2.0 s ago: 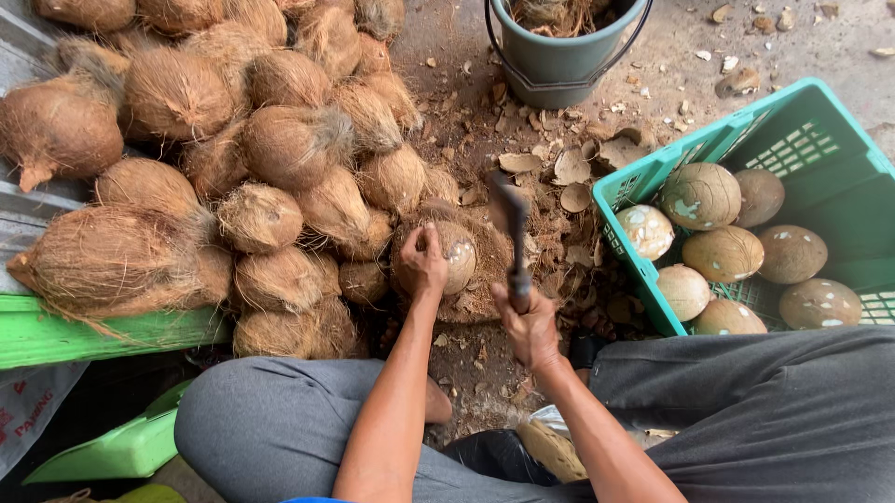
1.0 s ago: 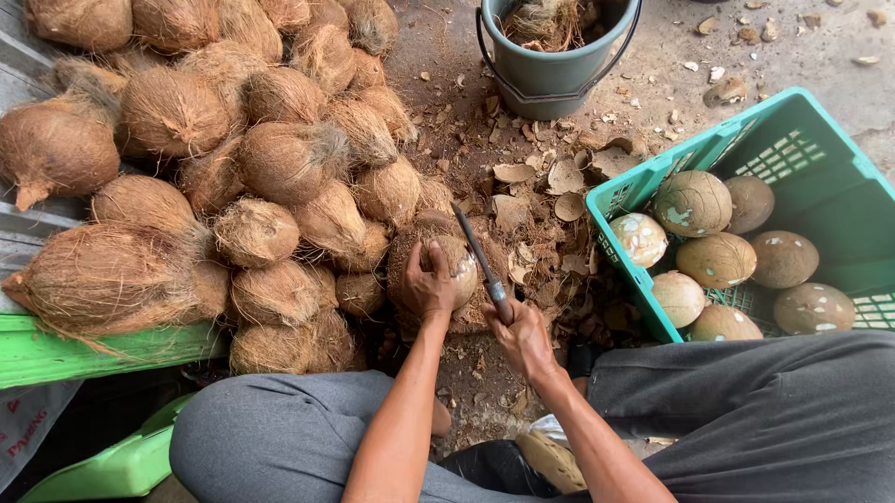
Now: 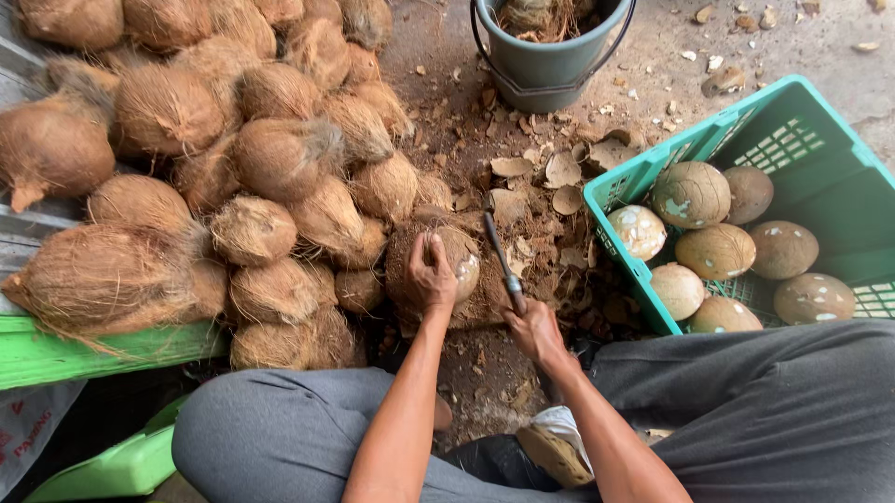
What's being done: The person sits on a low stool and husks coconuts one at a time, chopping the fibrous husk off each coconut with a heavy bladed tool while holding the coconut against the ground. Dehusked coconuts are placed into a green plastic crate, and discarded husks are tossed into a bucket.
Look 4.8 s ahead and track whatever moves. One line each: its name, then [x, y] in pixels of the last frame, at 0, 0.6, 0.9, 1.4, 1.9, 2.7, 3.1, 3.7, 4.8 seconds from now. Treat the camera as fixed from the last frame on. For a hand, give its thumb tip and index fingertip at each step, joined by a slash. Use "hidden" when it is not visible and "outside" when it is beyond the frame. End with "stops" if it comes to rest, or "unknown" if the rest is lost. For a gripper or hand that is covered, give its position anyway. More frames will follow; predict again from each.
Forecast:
heavy cleaver with dark handle: [513, 285] [534, 265] [507, 288] [497, 281] [516, 276] [521, 271] [501, 284] [508, 295] [513, 288]
right hand: [502, 306]/[504, 320] [513, 286]/[524, 307] [499, 313]/[498, 318] [489, 315]/[493, 318] [501, 298]/[517, 323] [503, 300]/[508, 310] [499, 307]/[509, 324] [506, 317]/[532, 328] [503, 314]/[518, 324]

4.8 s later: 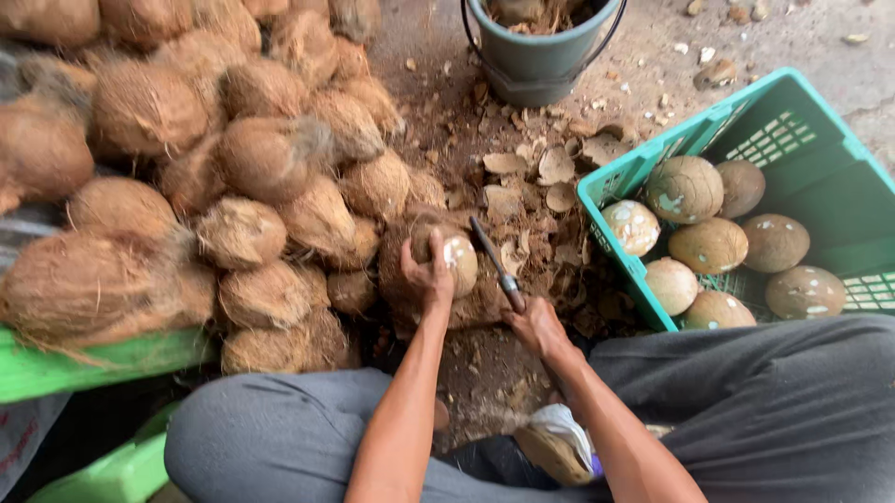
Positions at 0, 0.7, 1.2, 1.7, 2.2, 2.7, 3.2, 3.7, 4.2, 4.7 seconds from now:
partly shelled coconut: [443, 261] [441, 267] [437, 262] [441, 262] [423, 261] [417, 264] [407, 262] [367, 241] [362, 224] [416, 253]
heavy cleaver with dark handle: [508, 285] [502, 295] [501, 299] [498, 294] [494, 290] [490, 292] [516, 274] [480, 286] [444, 311] [557, 239]
left hand: [435, 234]/[413, 233] [433, 235]/[417, 237] [434, 240]/[406, 242] [437, 237]/[407, 235] [409, 230]/[401, 234] [426, 239]/[384, 232] [391, 236]/[378, 260] [330, 236]/[339, 237] [323, 220]/[334, 203] [420, 230]/[401, 229]
right hand: [498, 312]/[513, 321] [496, 318]/[505, 323] [490, 326]/[499, 321] [477, 324]/[493, 335] [482, 321]/[495, 325] [483, 324]/[499, 331] [519, 293]/[529, 301] [472, 316]/[496, 329] [445, 331]/[465, 345] [533, 262]/[545, 275]

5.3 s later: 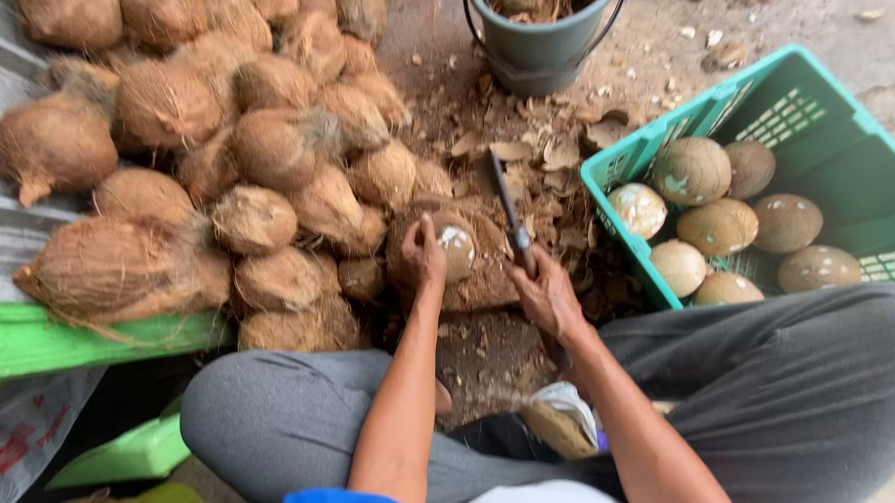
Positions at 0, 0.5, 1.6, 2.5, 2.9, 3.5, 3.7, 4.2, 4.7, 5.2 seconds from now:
heavy cleaver with dark handle: [519, 239] [525, 247] [519, 257] [502, 268] [516, 244] [498, 267] [498, 258] [510, 258] [498, 276] [501, 277]
left hand: [422, 212]/[421, 217] [441, 216]/[434, 223] [442, 219]/[442, 226] [451, 224]/[429, 229] [433, 214]/[428, 214] [438, 222]/[434, 225] [440, 220]/[431, 219] [438, 224]/[429, 223] [429, 226]/[419, 230] [438, 225]/[422, 228]
right hand: [510, 267]/[531, 278] [506, 274]/[510, 287] [499, 277]/[509, 295] [491, 295]/[506, 310] [501, 272]/[507, 287] [499, 290]/[500, 305] [493, 287]/[492, 284] [497, 285]/[496, 285] [489, 301]/[505, 320] [499, 300]/[498, 299]

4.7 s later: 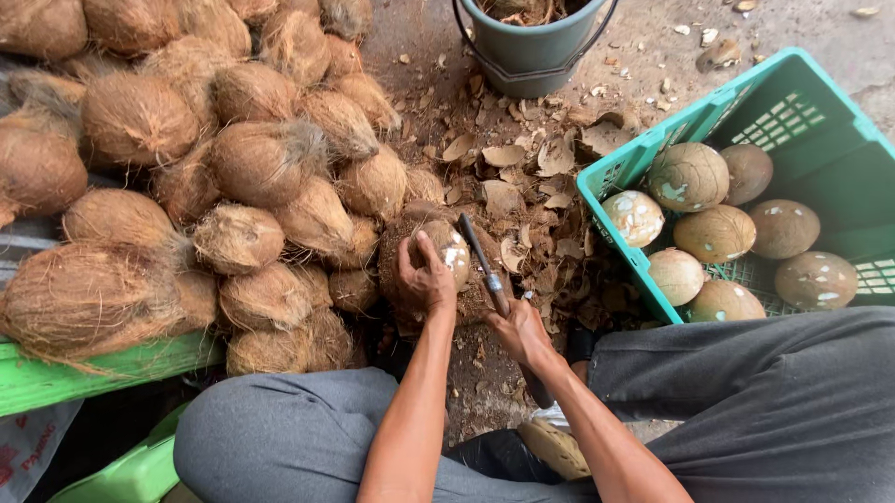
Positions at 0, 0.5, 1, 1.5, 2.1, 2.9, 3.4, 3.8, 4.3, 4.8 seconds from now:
partly shelled coconut: [438, 257] [442, 259] [425, 252] [434, 261] [438, 261] [418, 257] [422, 254] [440, 255] stops
heavy cleaver with dark handle: [494, 284] [496, 285] [500, 282] [500, 276] [496, 282] [500, 283] [587, 232] [503, 270] stops
left hand: [422, 235]/[411, 237] [431, 234]/[415, 235] [400, 229]/[404, 238] [420, 234]/[412, 243] [433, 232]/[414, 230] [419, 231]/[401, 234] [410, 234]/[390, 234] [432, 225]/[429, 227] [439, 227]/[431, 222] [433, 231]/[433, 230]
right hand: [485, 310]/[501, 328] [495, 309]/[494, 307] [495, 313]/[517, 324] [486, 300]/[489, 311] [489, 308]/[506, 320] [490, 315]/[506, 324] [559, 260]/[565, 269] [490, 291]/[504, 309] [493, 294]/[501, 308] [498, 300]/[502, 305]

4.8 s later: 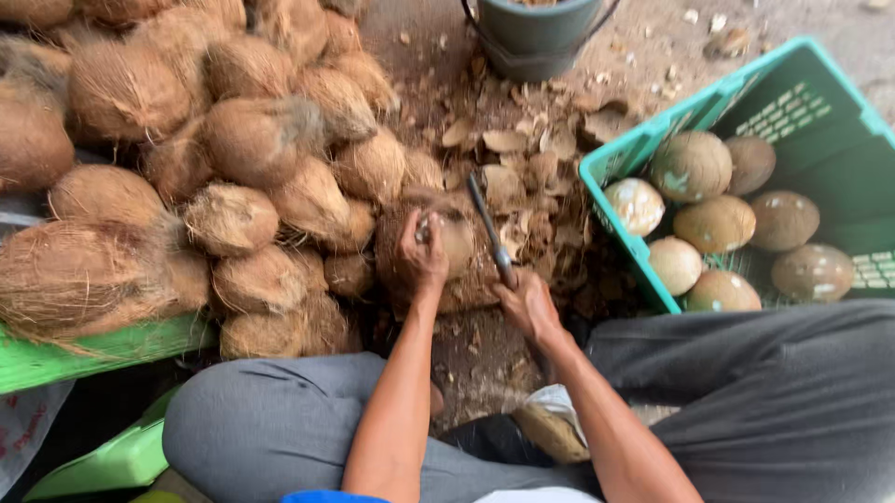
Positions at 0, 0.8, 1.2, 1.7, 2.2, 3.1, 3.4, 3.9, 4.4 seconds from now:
heavy cleaver with dark handle: [501, 257] [500, 266] [500, 268] [494, 269] [522, 249] [498, 269] [492, 270] [506, 257] [502, 262]
left hand: [431, 217]/[431, 216] [426, 222]/[418, 213] [430, 226]/[416, 217] [436, 226]/[413, 222] [442, 228]/[422, 216] [437, 214]/[411, 223] [440, 216]/[407, 227] [426, 221]/[409, 223] [426, 225]/[405, 231]

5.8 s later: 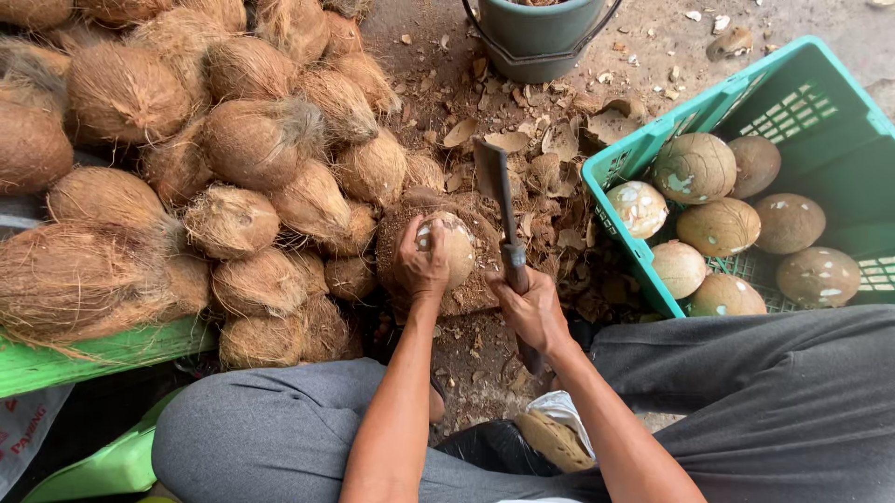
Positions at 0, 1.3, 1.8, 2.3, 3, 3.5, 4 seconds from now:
heavy cleaver with dark handle: [513, 254] [503, 262] [517, 246] [498, 272] [512, 254] [499, 270] [481, 281]
left hand: [433, 226]/[417, 217] [428, 226]/[426, 220] [455, 228]/[420, 215] [440, 210]/[424, 206] [432, 215]/[419, 216] [410, 220]/[395, 213] [402, 213]/[412, 226]

